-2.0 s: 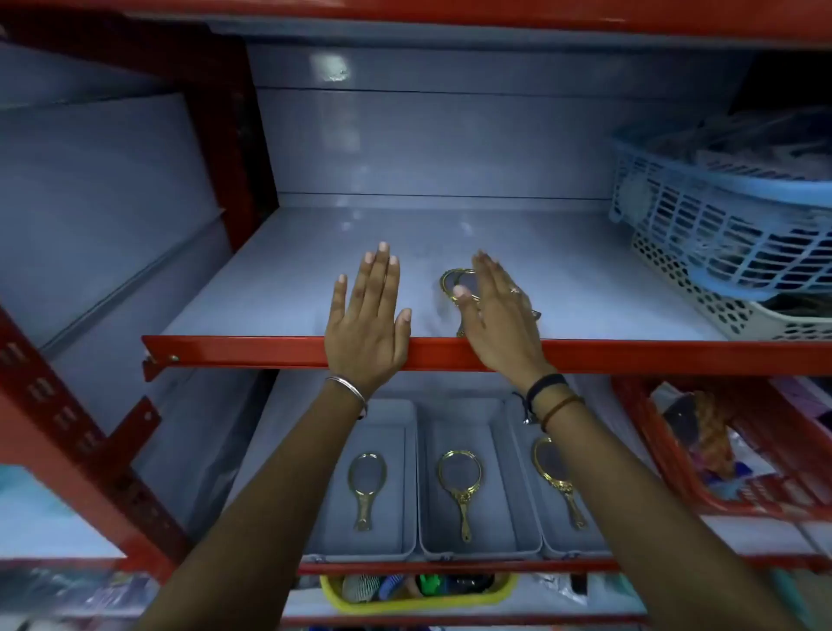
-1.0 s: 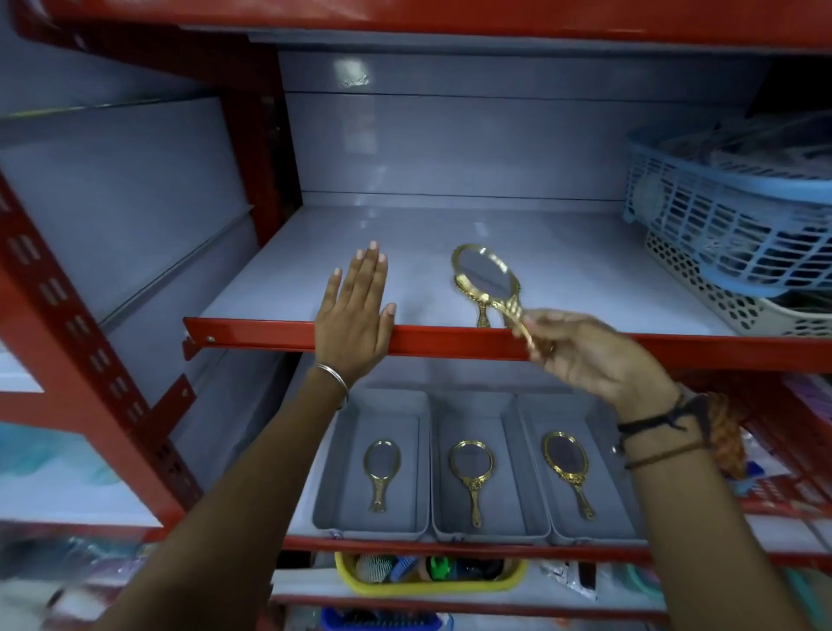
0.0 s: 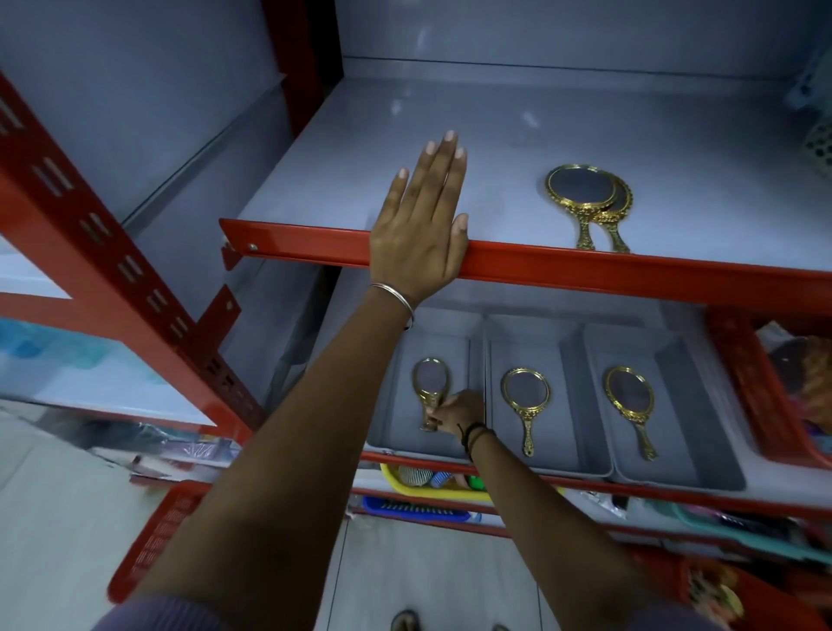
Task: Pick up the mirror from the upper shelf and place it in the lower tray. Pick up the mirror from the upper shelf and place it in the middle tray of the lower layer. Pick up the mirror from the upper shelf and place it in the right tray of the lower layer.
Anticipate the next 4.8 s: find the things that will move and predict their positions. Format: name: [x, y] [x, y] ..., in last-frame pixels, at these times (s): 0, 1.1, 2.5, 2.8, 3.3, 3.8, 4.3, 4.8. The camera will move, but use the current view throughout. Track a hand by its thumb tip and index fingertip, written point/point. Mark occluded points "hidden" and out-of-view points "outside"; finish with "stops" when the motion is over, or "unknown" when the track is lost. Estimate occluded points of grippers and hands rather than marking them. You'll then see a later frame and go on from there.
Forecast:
round gold hand mirror: [581, 198] [575, 189] [526, 399] stops
ornate oval gold hand mirror: [612, 212] [612, 212] [612, 212] [612, 212] [608, 197] [605, 187] [722, 292] [646, 397]
left hand: [456, 210]/[446, 148] [490, 204]/[466, 142] [489, 200]/[469, 143] [489, 199]/[471, 142] [486, 206]/[468, 147] [495, 206]/[470, 146] [600, 236]/[583, 174] [599, 229]/[582, 168]
right hand: [423, 413]/[437, 417] [596, 220]/[598, 197] [526, 426]/[539, 431] [543, 388]/[557, 397] [595, 204]/[622, 225] [627, 218]/[637, 213] [775, 364]/[750, 362] [656, 425]/[676, 434]

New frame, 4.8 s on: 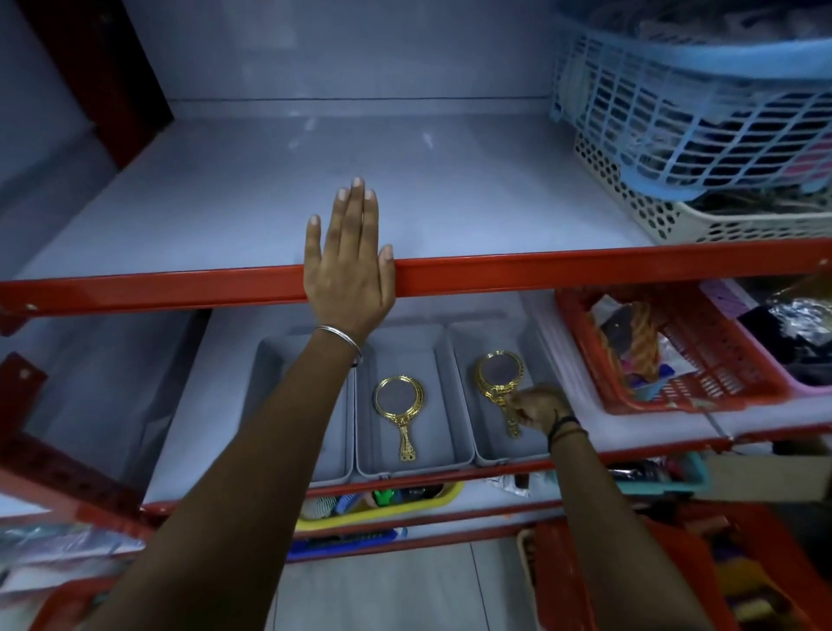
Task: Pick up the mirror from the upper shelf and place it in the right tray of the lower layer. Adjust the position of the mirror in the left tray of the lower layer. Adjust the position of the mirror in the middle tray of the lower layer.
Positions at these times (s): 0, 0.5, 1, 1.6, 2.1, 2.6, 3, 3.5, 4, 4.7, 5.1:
left hand: [380, 241]/[355, 189] [381, 239]/[359, 190] [369, 322]/[361, 268] [272, 429]/[279, 419] [295, 432]/[297, 434] [292, 436]/[297, 436] [291, 439]/[295, 436] [340, 396]/[352, 397] [391, 426]/[389, 430] [391, 424]/[396, 428] [395, 422]/[402, 424]
right hand: [509, 405]/[519, 409] [508, 403]/[505, 412] [410, 342]/[405, 335] [312, 415]/[312, 410] [318, 433]/[317, 437] [315, 439]/[308, 441] [314, 439]/[302, 447] [391, 404]/[388, 403] [416, 431]/[407, 436] [420, 433]/[407, 433] [423, 426]/[411, 426]

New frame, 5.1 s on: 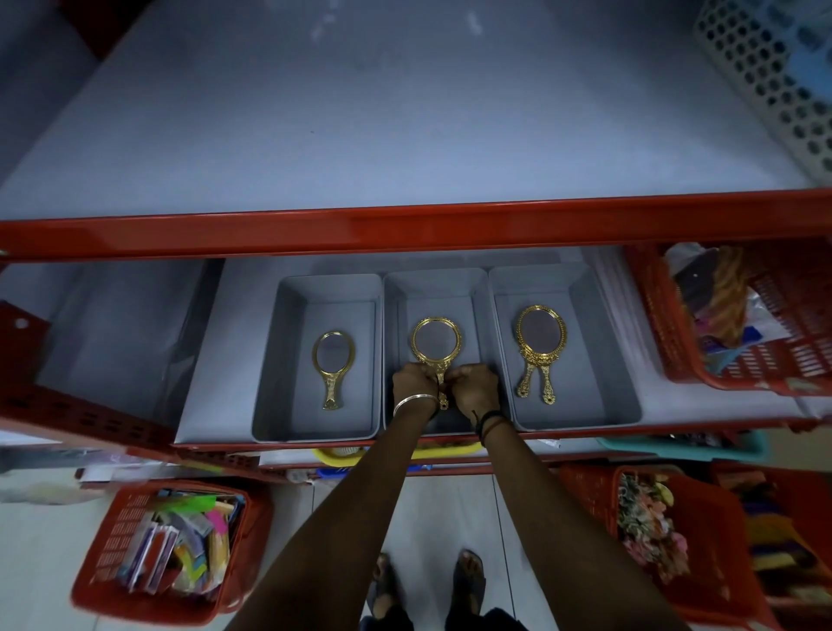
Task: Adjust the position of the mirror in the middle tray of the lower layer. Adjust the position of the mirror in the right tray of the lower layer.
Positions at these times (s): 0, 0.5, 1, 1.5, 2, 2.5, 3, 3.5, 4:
left hand: [426, 377]/[433, 378] [469, 335]/[477, 337] [540, 380]/[529, 365] [540, 371]/[534, 372] [540, 374]/[536, 372] [540, 375]/[539, 376] [543, 377]/[539, 374] [545, 378]/[542, 377] [550, 366]/[545, 361]
right hand: [456, 383]/[443, 381] [494, 346]/[494, 340] [560, 377]/[550, 381] [561, 383]/[551, 386] [568, 385]/[561, 384] [563, 379]/[553, 378] [567, 381]/[557, 376] [569, 378]/[560, 375] [572, 369]/[559, 373]

